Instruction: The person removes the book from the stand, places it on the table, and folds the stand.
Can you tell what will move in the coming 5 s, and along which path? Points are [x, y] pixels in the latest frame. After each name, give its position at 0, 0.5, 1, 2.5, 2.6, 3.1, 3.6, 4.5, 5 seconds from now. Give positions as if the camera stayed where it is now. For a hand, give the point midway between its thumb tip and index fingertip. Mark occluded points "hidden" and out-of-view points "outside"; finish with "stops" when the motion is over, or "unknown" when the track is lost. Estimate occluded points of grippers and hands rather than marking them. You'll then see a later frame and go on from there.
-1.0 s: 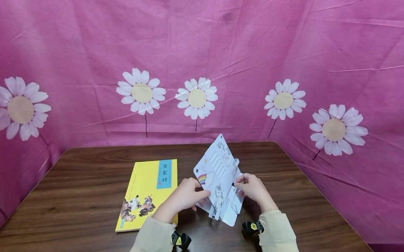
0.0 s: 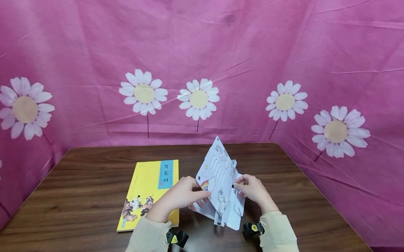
white folding book stand with unicorn print: [220, 185] [220, 185] [221, 185] [222, 186] [222, 186] [226, 186] [230, 188] [233, 190] [234, 190]
left hand: [214, 199] [207, 191] [207, 191] [214, 191] [215, 191] [225, 188] [233, 187] [212, 183] [219, 193]
right hand: [241, 187] [241, 188] [240, 188] [230, 181] [229, 180] [229, 172] [235, 168] [252, 163] [255, 163]

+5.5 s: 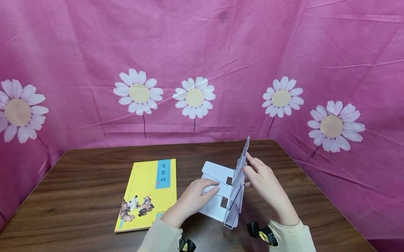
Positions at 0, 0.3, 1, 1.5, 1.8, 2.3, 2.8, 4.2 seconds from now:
white folding book stand with unicorn print: [231, 188] [234, 186] [233, 187] [232, 185] [232, 184] [229, 182] [226, 184] [222, 184]
left hand: [224, 188] [236, 186] [244, 190] [238, 185] [238, 185] [234, 181] [227, 177] [219, 174]
right hand: [250, 160] [248, 160] [245, 159] [239, 159] [241, 159] [239, 170] [237, 175] [236, 186]

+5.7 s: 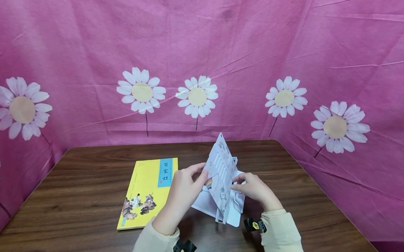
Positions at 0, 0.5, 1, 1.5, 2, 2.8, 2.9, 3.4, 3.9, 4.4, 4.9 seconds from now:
left hand: [211, 169] [205, 169] [198, 169] [194, 170] [191, 174] [189, 184] [189, 186] [187, 196] [188, 201] [190, 205] [190, 205]
right hand: [236, 188] [237, 188] [239, 191] [239, 190] [240, 188] [242, 184] [242, 184] [243, 181] [244, 180] [244, 181] [241, 187]

